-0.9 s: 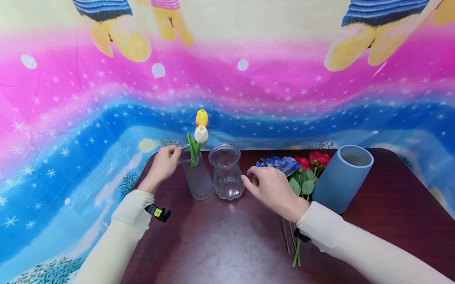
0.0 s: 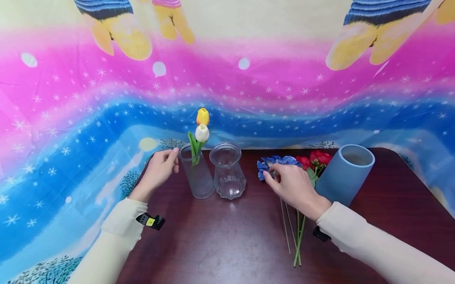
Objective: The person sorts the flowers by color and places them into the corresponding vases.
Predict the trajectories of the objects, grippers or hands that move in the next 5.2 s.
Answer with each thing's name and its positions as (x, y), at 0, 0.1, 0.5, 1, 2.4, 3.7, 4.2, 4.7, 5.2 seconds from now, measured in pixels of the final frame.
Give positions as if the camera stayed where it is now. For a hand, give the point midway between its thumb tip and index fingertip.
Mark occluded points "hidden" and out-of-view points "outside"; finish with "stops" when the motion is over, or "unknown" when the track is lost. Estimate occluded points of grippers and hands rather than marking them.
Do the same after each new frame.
left hand: (179, 156) (180, 157) (184, 162) (195, 166) (216, 168) stops
right hand: (270, 178) (271, 178) (274, 179) (275, 180) (278, 189) (283, 202) (285, 204) (286, 204) (288, 199)

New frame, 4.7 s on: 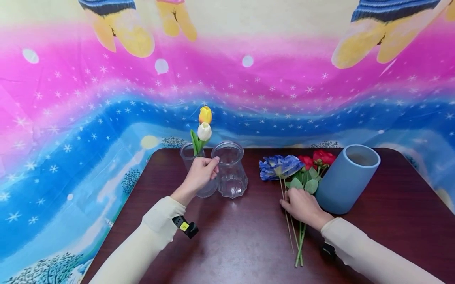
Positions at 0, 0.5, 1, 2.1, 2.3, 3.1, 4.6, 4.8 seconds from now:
blue artificial iris: (275, 166) (276, 162) (276, 151) (295, 123) (300, 117) (318, 98) (326, 68) (326, 72)
right hand: (288, 205) (290, 199) (288, 193) (286, 175) (286, 172) (285, 158) (274, 127) (272, 123)

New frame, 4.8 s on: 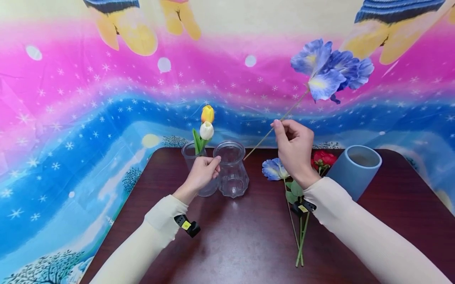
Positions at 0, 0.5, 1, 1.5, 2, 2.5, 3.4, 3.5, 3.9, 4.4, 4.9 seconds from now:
blue artificial iris: (329, 73) (310, 79) (289, 89) (267, 97) (245, 99) (238, 103) (232, 122) stops
right hand: (275, 123) (262, 125) (250, 129) (241, 137) (234, 145) (232, 149) (231, 148) (232, 147) (240, 147) (247, 150) (258, 157)

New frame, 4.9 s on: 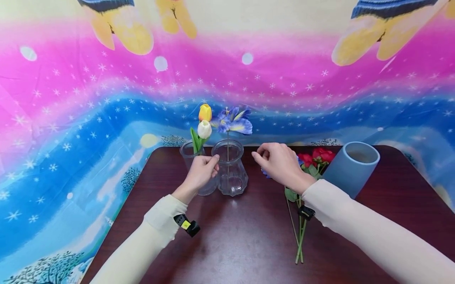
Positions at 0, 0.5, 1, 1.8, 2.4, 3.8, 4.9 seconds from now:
blue artificial iris: (265, 170) (265, 170) (265, 170) (265, 170) (265, 170) (265, 170) (278, 161)
right hand: (256, 156) (267, 163) (274, 171) (281, 188) (286, 199) (288, 201) (291, 192)

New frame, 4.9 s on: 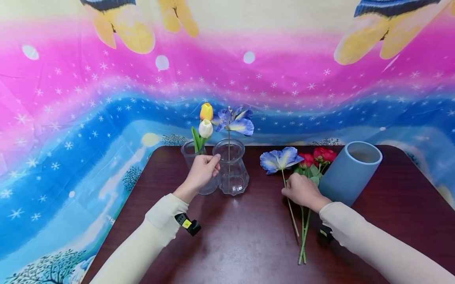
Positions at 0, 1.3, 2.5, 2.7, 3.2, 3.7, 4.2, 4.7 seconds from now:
blue artificial iris: (280, 160) (281, 145) (298, 119) (300, 115) (311, 104) (314, 96) (316, 86) (321, 78)
right hand: (293, 192) (288, 185) (289, 169) (288, 165) (287, 155) (286, 147) (284, 140) (283, 134)

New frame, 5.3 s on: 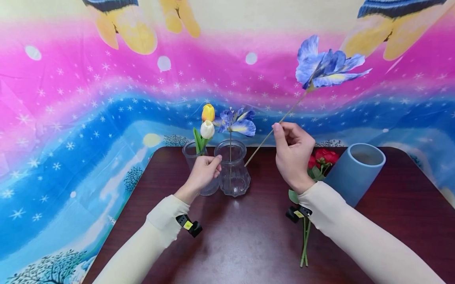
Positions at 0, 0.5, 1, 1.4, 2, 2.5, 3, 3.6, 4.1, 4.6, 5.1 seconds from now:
blue artificial iris: (326, 68) (312, 68) (285, 78) (272, 90) (259, 102) (258, 113) (252, 120) (242, 137) (246, 137) (250, 133) (249, 132)
right hand: (276, 125) (266, 122) (253, 128) (246, 136) (241, 145) (239, 149) (238, 155) (246, 157) (249, 158) (247, 158) (251, 160)

